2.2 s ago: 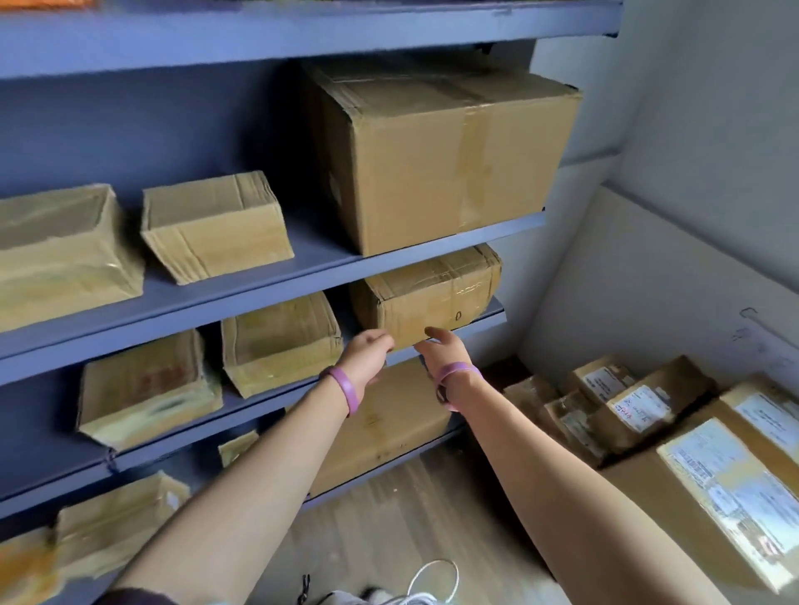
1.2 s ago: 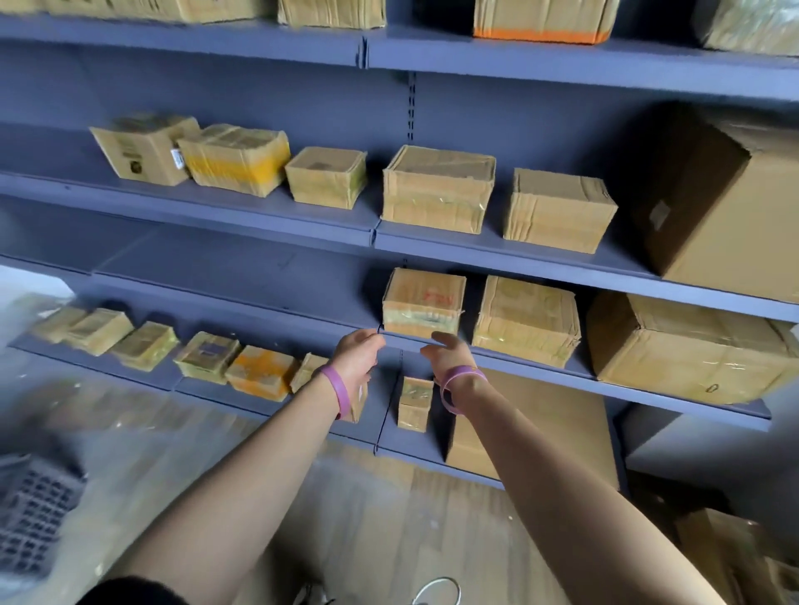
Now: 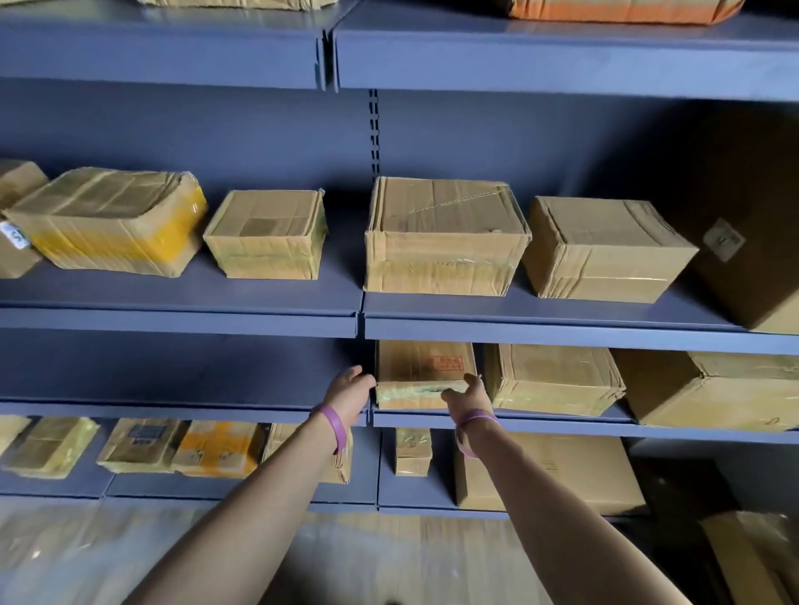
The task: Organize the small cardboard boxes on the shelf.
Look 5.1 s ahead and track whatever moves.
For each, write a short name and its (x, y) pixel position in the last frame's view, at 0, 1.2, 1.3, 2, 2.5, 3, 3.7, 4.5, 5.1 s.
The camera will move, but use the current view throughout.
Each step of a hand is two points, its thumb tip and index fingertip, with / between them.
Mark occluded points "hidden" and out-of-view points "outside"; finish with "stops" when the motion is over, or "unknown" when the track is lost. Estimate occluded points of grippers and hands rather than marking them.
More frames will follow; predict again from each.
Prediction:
small cardboard box with red stamp: (426, 373) (412, 395) (404, 397) (384, 399) (391, 397) (372, 394) (392, 398) (381, 408) (395, 396)
left hand: (371, 381)/(365, 367) (373, 385)/(364, 376) (364, 383)/(355, 377) (314, 385)/(316, 381) (354, 382)/(344, 384) (339, 389)/(345, 386) (323, 390)/(328, 390) (322, 403)/(330, 405) (343, 387)/(343, 388)
right hand: (450, 395)/(465, 378) (443, 392)/(458, 381) (440, 394)/(451, 383) (448, 378)/(441, 397) (425, 388)/(437, 392) (441, 377)/(434, 391) (435, 393)/(451, 398) (451, 383)/(436, 405) (425, 395)/(442, 402)

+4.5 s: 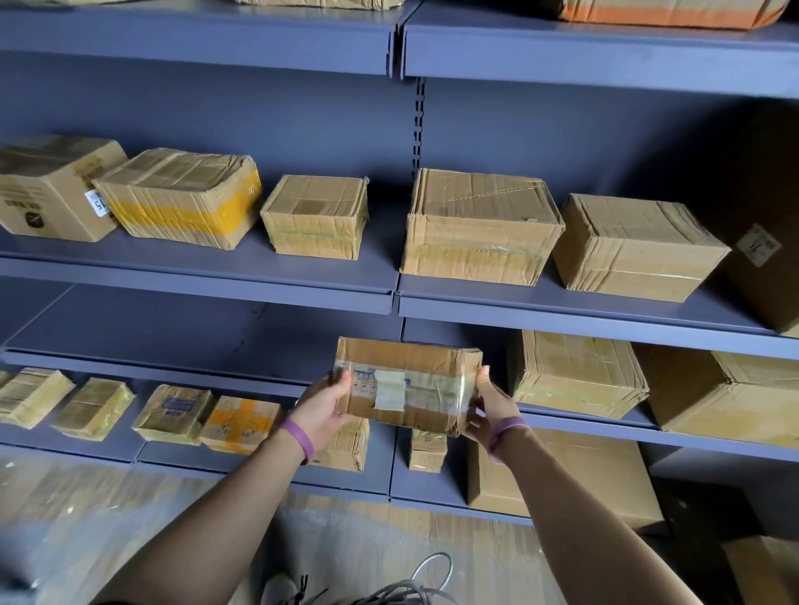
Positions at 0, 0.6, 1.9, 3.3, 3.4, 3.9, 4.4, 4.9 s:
small cardboard box with red stamp: (407, 385) (422, 374) (401, 396) (402, 391) (401, 389) (410, 402) (404, 390) (405, 392)
left hand: (354, 373)/(360, 378) (376, 358)/(374, 361) (348, 345)/(352, 376) (375, 344)/(337, 358) (377, 355)/(351, 368) (384, 404)/(363, 380) (360, 365)/(354, 378) (358, 386)/(356, 375)
right hand: (476, 367)/(459, 387) (450, 375)/(466, 383) (439, 375)/(446, 387) (434, 380)/(451, 374) (428, 386)/(448, 374) (463, 351)/(453, 373) (440, 398)/(455, 381) (453, 369)/(451, 374)

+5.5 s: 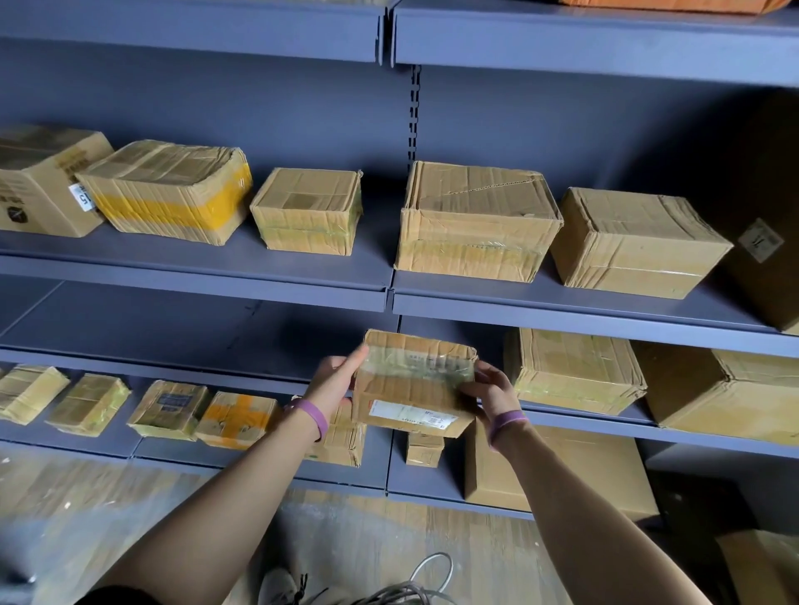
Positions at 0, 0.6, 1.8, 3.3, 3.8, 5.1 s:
small cardboard box with red stamp: (415, 383) (429, 379) (443, 359) (449, 355) stops
small cardboard box with yellow-green tape: (576, 371) (576, 371) (576, 371) (577, 374) (588, 398) (594, 465)
left hand: (367, 342)/(367, 372) (386, 349)/(384, 364) (402, 364)/(403, 355) (537, 382)/(509, 365) (542, 397)/(514, 388) (506, 435)/(487, 425)
right hand: (457, 391)/(466, 369) (463, 396)/(479, 366) (472, 378)/(490, 357) (616, 410)/(622, 387) (638, 416)/(643, 404) (689, 454)/(664, 476)

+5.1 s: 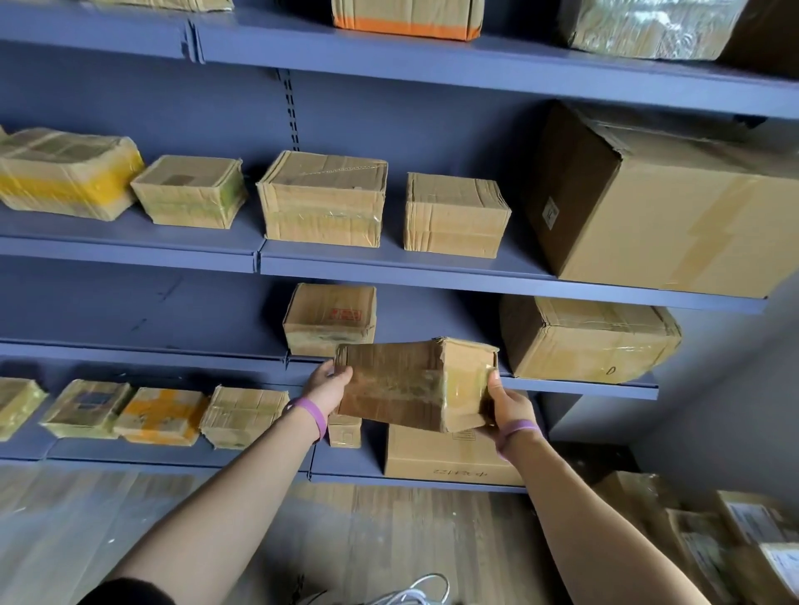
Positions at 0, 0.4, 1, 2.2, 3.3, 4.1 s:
small cardboard box with yellow-green tape: (417, 384) (433, 391) (412, 396) (402, 396) (404, 408) (421, 413)
left hand: (349, 365)/(341, 363) (404, 366)/(396, 378) (358, 377)/(360, 375) (337, 382)/(339, 381) (360, 393)/(364, 397) (345, 370)/(348, 385)
right hand: (489, 371)/(474, 392) (473, 378)/(469, 397) (487, 387)/(483, 403) (493, 394)/(476, 414) (465, 399)/(457, 412) (482, 419)/(495, 426)

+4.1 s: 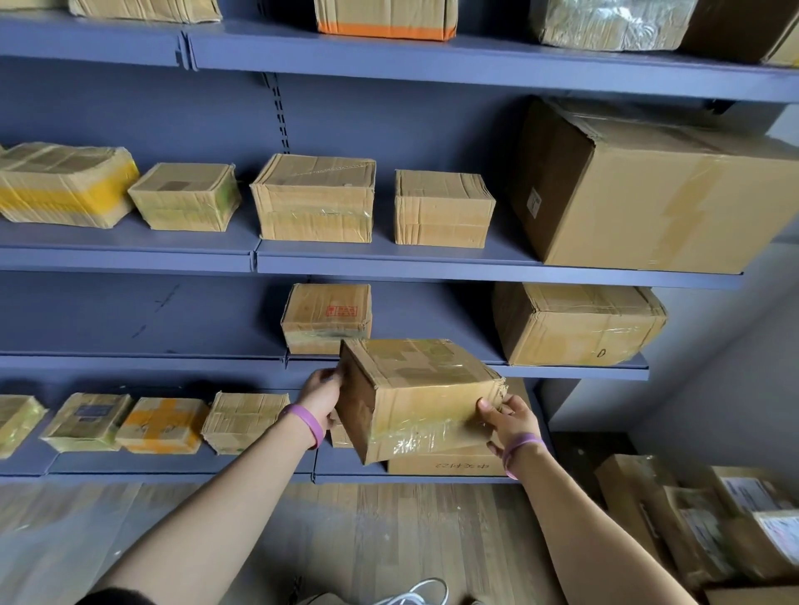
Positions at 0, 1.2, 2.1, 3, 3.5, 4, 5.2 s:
small cardboard box with yellow-green tape: (418, 398) (407, 413) (403, 409) (413, 390) (412, 388) (408, 381) (446, 327)
left hand: (344, 360)/(347, 375) (360, 425)/(356, 364) (363, 392)/(355, 380) (364, 374)/(344, 372) (365, 354)/(353, 371) (339, 323)/(348, 363) (401, 316)/(394, 318)
right hand: (477, 401)/(490, 406) (467, 373)/(466, 404) (468, 366)/(462, 386) (457, 401)/(461, 378) (469, 366)/(469, 377) (465, 406)/(470, 385) (469, 345)/(481, 336)

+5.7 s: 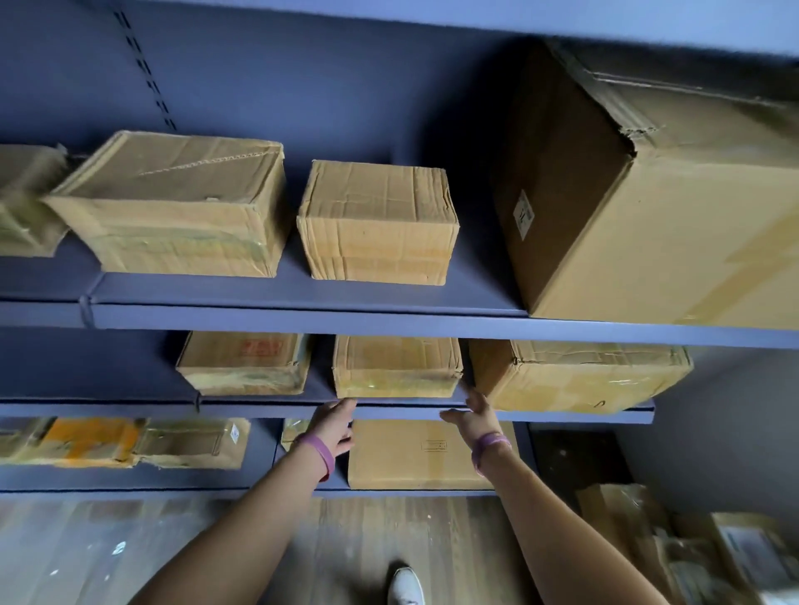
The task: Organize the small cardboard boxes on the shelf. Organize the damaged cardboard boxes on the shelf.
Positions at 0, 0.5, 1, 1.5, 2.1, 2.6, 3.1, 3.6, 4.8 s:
dented medium cardboard box marked 0: (578, 375) (578, 375) (578, 375) (582, 377) (621, 430) outside outside outside outside
left hand: (356, 401)/(356, 407) (457, 409)/(456, 410) (518, 390)/(482, 362) (517, 398)/(486, 377) (569, 465)/(508, 422) (549, 587)/(495, 541) outside/(509, 560) outside/(536, 590) outside
right hand: (439, 415)/(460, 391) (532, 446)/(557, 422) (651, 404)/(675, 388) (641, 403)/(642, 382) (683, 479)/(695, 456) outside outside outside outside

